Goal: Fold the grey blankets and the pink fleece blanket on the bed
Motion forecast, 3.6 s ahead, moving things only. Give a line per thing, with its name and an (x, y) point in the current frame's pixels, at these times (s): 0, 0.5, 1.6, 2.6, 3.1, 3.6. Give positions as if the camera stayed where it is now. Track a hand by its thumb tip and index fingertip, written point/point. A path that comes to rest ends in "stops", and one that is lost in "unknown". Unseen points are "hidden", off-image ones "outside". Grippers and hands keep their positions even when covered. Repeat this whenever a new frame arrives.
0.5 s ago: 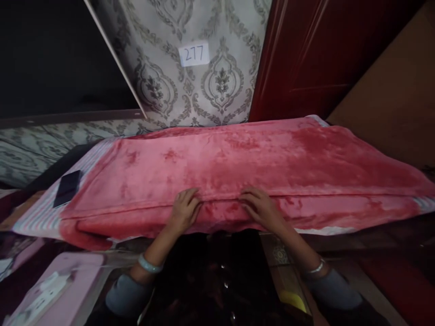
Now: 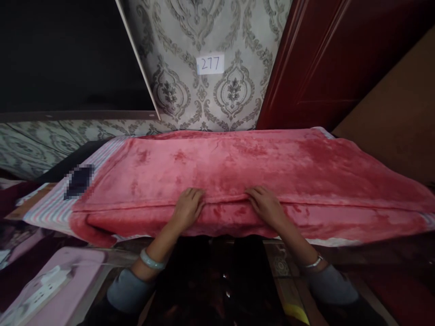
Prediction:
pink fleece blanket: (228, 170) (226, 170) (228, 171) (241, 169) (252, 168) (263, 166)
left hand: (203, 201)/(206, 198) (200, 201)/(204, 200) (211, 188)/(216, 178) (236, 146)/(239, 146) (249, 132)/(247, 135) (276, 133)/(271, 136)
right hand: (251, 197)/(243, 193) (252, 196)/(244, 192) (257, 180)/(256, 170) (245, 186)/(247, 170) (240, 194)/(244, 174) (281, 185)/(287, 170)

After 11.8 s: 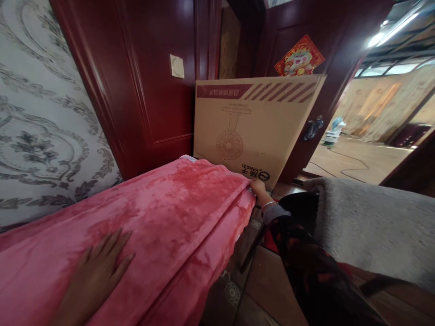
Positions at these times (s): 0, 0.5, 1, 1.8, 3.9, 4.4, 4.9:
pink fleece blanket: (146, 231) (149, 230) (144, 231) (140, 235) (154, 239) (153, 239) (154, 243)
right hand: (247, 180)/(250, 181) (252, 181)/(251, 178) (235, 186)/(234, 181) unknown

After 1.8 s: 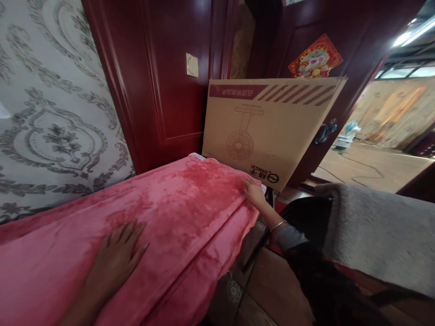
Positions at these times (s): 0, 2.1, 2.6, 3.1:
pink fleece blanket: (153, 226) (162, 232) (161, 231) (165, 235)

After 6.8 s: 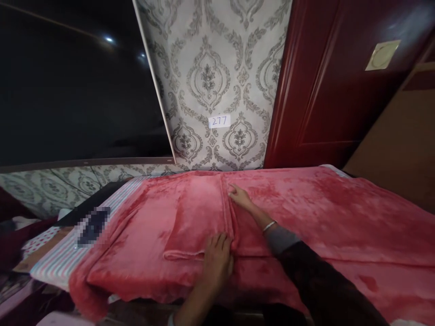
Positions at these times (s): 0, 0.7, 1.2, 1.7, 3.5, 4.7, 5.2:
pink fleece blanket: (272, 213) (278, 211) (286, 214) (284, 213) (280, 220) (256, 213) (253, 209)
left hand: (226, 256)/(234, 239) (243, 257)/(251, 240) (257, 256)/(262, 239) (206, 234)/(203, 217) unknown

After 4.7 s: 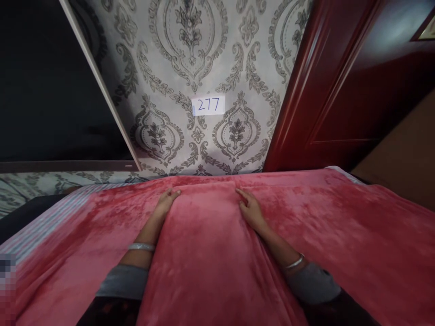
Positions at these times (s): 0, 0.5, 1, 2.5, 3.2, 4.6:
pink fleece blanket: (262, 244) (259, 241) (254, 243) (323, 284) (325, 293) (319, 289)
left hand: (182, 189)/(180, 192) (186, 189)/(181, 179) (207, 209)/(204, 194) outside/(171, 319) outside outside
right hand: (241, 203)/(233, 190) (236, 197)/(234, 184) (214, 205)/(219, 191) (288, 313)/(270, 274) outside/(269, 315) outside

